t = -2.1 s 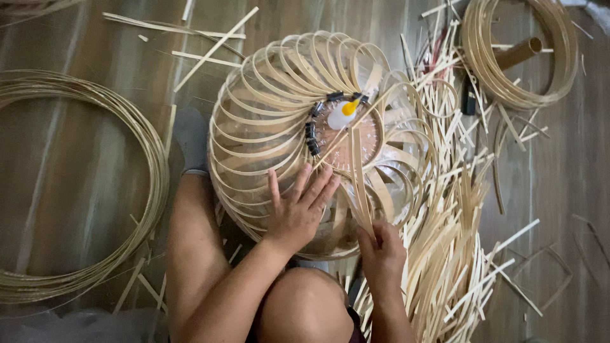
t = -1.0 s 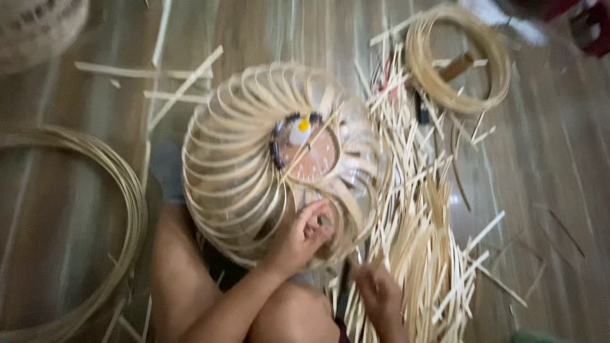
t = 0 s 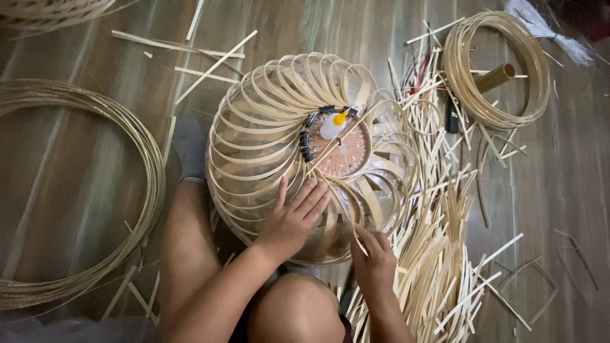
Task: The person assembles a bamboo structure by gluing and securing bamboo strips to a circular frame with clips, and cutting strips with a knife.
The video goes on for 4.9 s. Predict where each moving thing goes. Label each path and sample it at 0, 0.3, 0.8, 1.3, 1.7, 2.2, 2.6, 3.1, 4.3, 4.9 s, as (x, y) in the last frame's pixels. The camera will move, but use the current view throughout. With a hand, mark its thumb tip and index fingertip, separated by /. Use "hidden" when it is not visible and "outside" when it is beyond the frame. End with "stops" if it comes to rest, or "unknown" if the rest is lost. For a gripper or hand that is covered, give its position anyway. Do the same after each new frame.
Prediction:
thin flat bamboo strip: (347, 215) (345, 219) (343, 218) (351, 231) (339, 225) (345, 213) (342, 214) (332, 224) (348, 221) (346, 218)
left hand: (312, 216)/(327, 194) (312, 214)/(326, 192) (314, 214)/(329, 190) (311, 210)/(328, 183) stops
right hand: (353, 238)/(357, 226) (351, 240)/(353, 225) (345, 231)/(348, 223) (359, 234)/(365, 209) (351, 237)/(348, 210) (349, 230)/(347, 212) (349, 228)/(348, 210) (343, 229)/(342, 207) (363, 225)/(361, 213) (360, 223)/(358, 211)

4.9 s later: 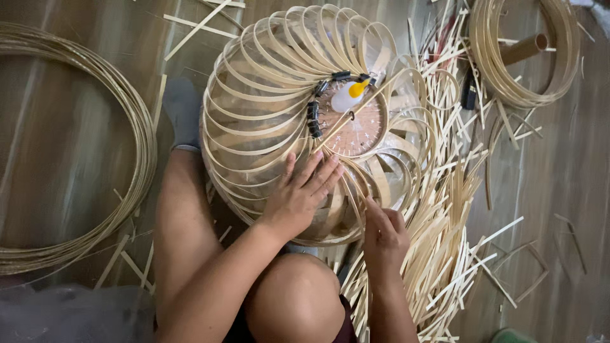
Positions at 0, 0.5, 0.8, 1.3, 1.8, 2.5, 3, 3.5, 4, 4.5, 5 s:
thin flat bamboo strip: (357, 208) (362, 215) (366, 227) stops
thin flat bamboo strip: hidden hidden (384, 228) (384, 228) (384, 228) (384, 228) (384, 228) (375, 185) (374, 190) (381, 200) (388, 208)
left hand: (315, 192)/(340, 168) (317, 193)/(341, 170) (318, 197)/(341, 179) (315, 197)/(340, 178) (304, 194)/(336, 175) (312, 178)/(346, 149) (312, 198)/(339, 173) stops
right hand: (370, 212)/(370, 199) (381, 223)/(385, 208) (408, 255)/(409, 250) (357, 250)/(364, 243) (378, 245)/(376, 241) (384, 212)/(379, 211) (430, 227)/(426, 224) (367, 181)/(360, 173) (354, 172)/(348, 165) (354, 171)/(351, 168) (357, 176)/(355, 172)

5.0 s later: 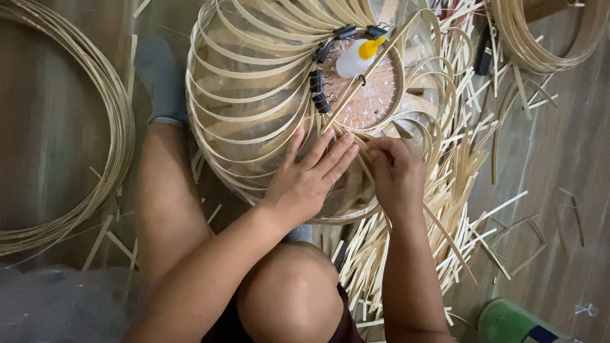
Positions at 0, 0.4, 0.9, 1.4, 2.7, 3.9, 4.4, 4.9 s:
thin flat bamboo strip: (408, 186) (420, 192) (400, 214) (400, 214) (400, 214) (408, 191) (400, 187) (392, 188)
left hand: (325, 174)/(356, 146) (326, 175)/(355, 146) (322, 175)/(353, 147) (330, 179)/(354, 149) (353, 195)/(356, 155) (349, 191)/(354, 150) stops
right hand: (375, 149)/(373, 144) (377, 155)/(375, 145) (396, 170)/(394, 159) (374, 189)/(372, 184) (406, 250)/(406, 246) (407, 190)/(410, 186) (404, 187)/(405, 183) (377, 160)/(365, 146)

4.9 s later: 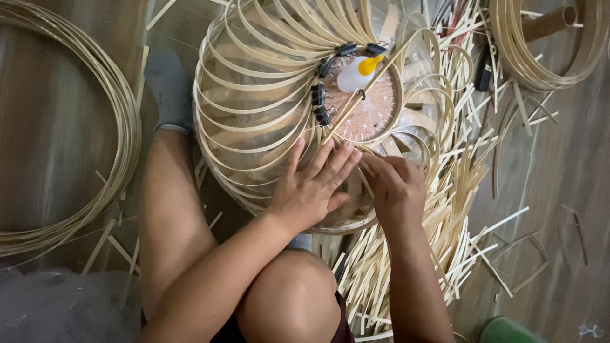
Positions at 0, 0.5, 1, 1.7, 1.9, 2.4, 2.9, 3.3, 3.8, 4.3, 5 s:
small glue bottle with yellow nozzle: (358, 72) (358, 72) (358, 72) (358, 72) (358, 72) (358, 72) (358, 72) (367, 74) (414, 165) (380, 195) (371, 189)
thin flat bamboo strip: (396, 195) (392, 199) (396, 212) (403, 217) (408, 218) (398, 206) hidden hidden hidden (413, 231) (413, 231)
left hand: (348, 197)/(357, 154) (348, 197)/(358, 152) (355, 197)/(357, 152) (350, 190)/(357, 152) (350, 194)/(359, 152) (353, 192)/(358, 152) (355, 190)/(359, 151) (358, 194)/(363, 154) (360, 193)/(364, 152) stops
right hand: (381, 168)/(369, 154) (381, 169)/(369, 155) (363, 173)/(364, 167) (370, 175)/(372, 169) (371, 161)/(374, 157) (367, 157)/(374, 153) (377, 140)/(385, 133) (355, 86)/(392, 51) (404, 168)/(426, 141) (367, 199)/(390, 181) (361, 193)/(383, 174)

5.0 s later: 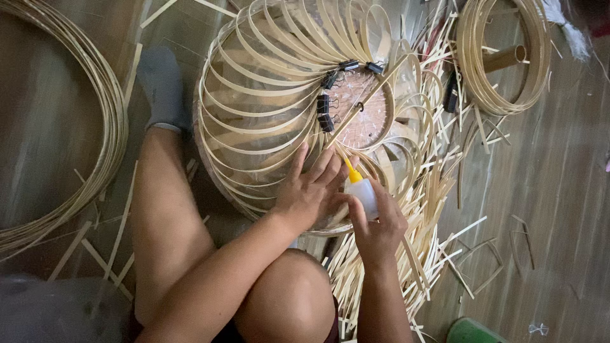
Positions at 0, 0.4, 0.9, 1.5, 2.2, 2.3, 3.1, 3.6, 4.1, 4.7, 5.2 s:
small glue bottle with yellow nozzle: (360, 193) (361, 193) (368, 196) (374, 197) (380, 199) (383, 199) (368, 91) (365, 85) stops
black binder clip: (375, 68) (375, 68) (375, 68) (375, 68) (375, 68) (375, 68) (375, 68) (375, 68) (414, 67) (355, 142) (349, 141)
right hand: (351, 196)/(372, 180) (353, 194)/(373, 179) (357, 197)/(376, 183) (364, 198)/(381, 184) (370, 198)/(385, 186) (374, 198)/(388, 186) (353, 101)/(373, 78) (384, 78)/(398, 53) (420, 75)/(422, 69) (362, 144)/(364, 138) (356, 141)/(358, 136)

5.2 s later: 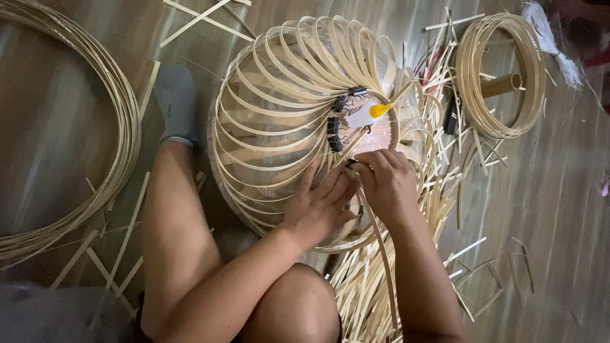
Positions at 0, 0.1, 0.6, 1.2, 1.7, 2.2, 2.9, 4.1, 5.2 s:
round ribbed bamboo frame: (320, 133) (320, 133) (320, 133) (320, 133) (320, 133) (320, 133) (320, 133) (320, 133) (347, 135)
left hand: (351, 213)/(355, 177) (351, 214)/(355, 178) (352, 214)/(358, 177) (349, 213)/(360, 177) (349, 211)/(349, 181) (349, 212)/(353, 179) (347, 212)/(357, 178) (347, 226)/(362, 195) (363, 230)/(371, 189)
right hand: (358, 164)/(360, 159) (357, 162)/(359, 157) (356, 160)/(358, 151) (381, 231)/(390, 212) (351, 162)/(360, 147) (349, 157)/(354, 150) (375, 212)/(383, 194) (319, 256)/(315, 244) (389, 314)/(396, 301)

